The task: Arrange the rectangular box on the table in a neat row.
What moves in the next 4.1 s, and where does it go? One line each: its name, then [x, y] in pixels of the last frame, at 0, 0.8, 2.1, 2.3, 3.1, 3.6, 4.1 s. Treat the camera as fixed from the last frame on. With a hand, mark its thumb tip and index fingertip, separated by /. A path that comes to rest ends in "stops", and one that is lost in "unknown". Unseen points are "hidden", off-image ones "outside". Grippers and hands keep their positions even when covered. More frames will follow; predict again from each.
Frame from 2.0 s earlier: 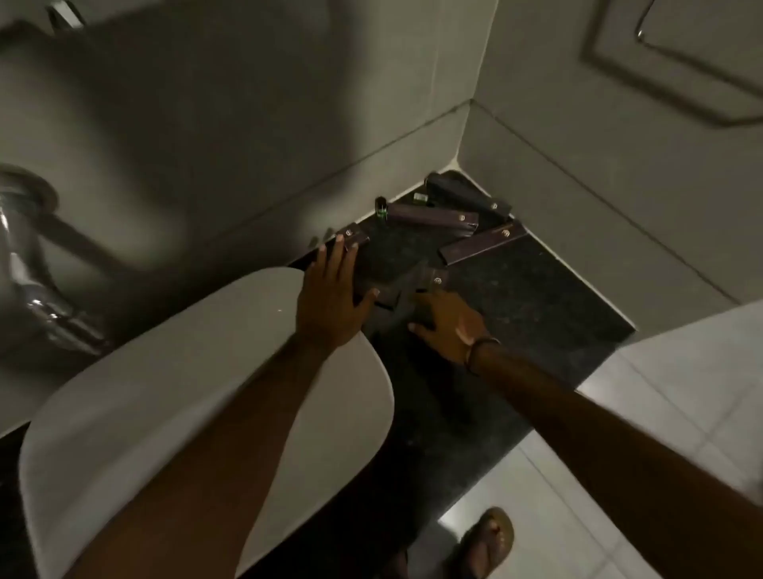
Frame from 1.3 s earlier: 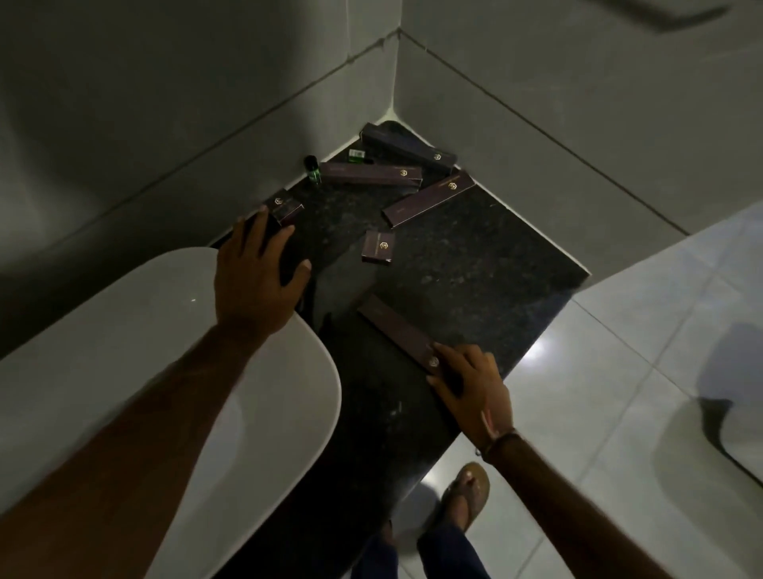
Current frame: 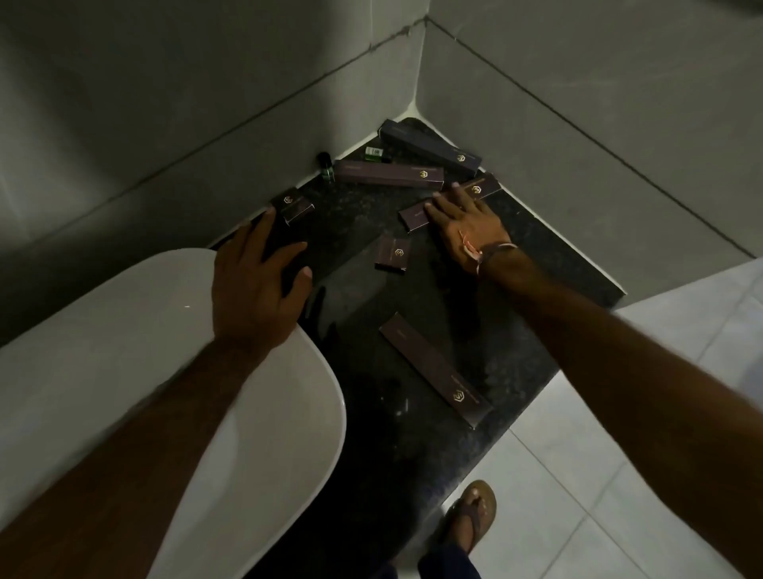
long flat brown box: [449, 204] [461, 330] [465, 337] stops
long mauve box: [389, 174] [389, 174] [389, 174] [389, 174] [382, 174] [461, 247] [490, 287]
small square brown box: [392, 252] [392, 252] [389, 254] [384, 251] [353, 285] stops
left hand: [301, 265]/[294, 244] [301, 268]/[301, 256] [298, 269]/[303, 271] [300, 269]/[301, 275] [298, 270]/[299, 280] stops
right hand: [441, 237]/[430, 198] [456, 337]/[451, 304] [400, 269]/[403, 233] [387, 260]/[393, 240] [400, 194]/[403, 160] [484, 275]/[487, 262] [517, 327]/[519, 306]

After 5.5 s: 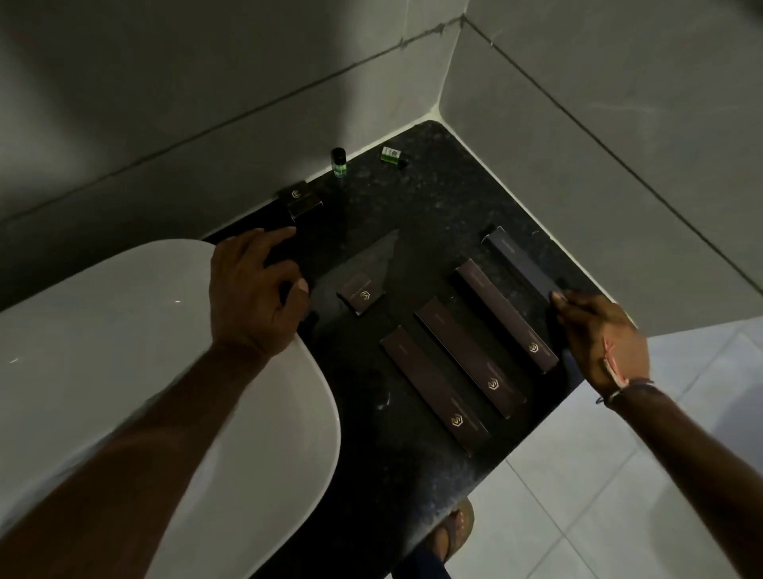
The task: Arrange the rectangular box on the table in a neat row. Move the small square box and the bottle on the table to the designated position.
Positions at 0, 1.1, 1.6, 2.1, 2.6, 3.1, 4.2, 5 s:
small square brown box: [299, 199] [299, 199] [299, 199] [299, 199] [310, 194] [365, 211] [396, 276] [397, 272]
right hand: [561, 318]/[558, 301] [394, 315]/[408, 275] [347, 323]/[374, 290] [320, 251]/[355, 230] [313, 202]/[312, 187] [364, 212]/[343, 191] [387, 282]/[399, 249] [330, 179]/[345, 167]

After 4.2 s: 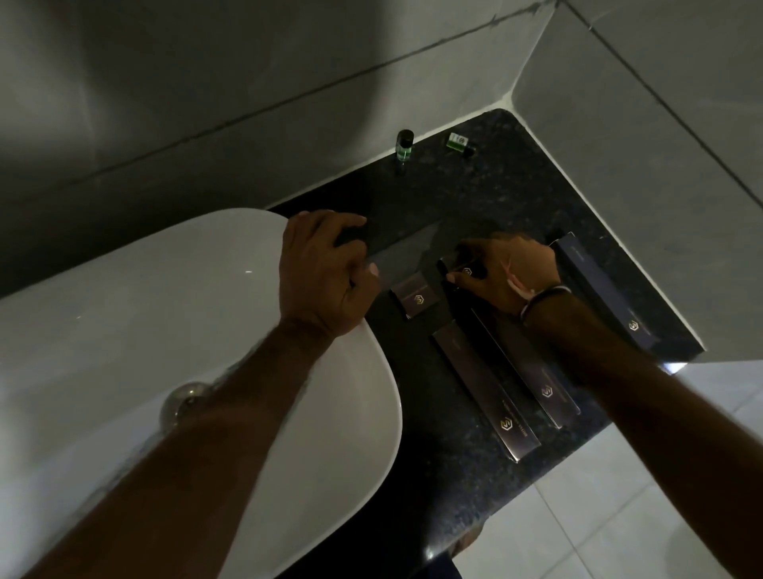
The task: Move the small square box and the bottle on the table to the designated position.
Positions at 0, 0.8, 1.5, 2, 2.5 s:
small green bottle with black cap: [404, 146] [407, 148] [510, 239] stops
small green bottle with white label: [460, 144] [460, 144] [460, 144] [462, 143] [536, 179]
right hand: [448, 274]/[461, 241] [398, 161]/[413, 150] [503, 243]/[512, 231] [449, 152]/[464, 133] [523, 205]/[524, 188]

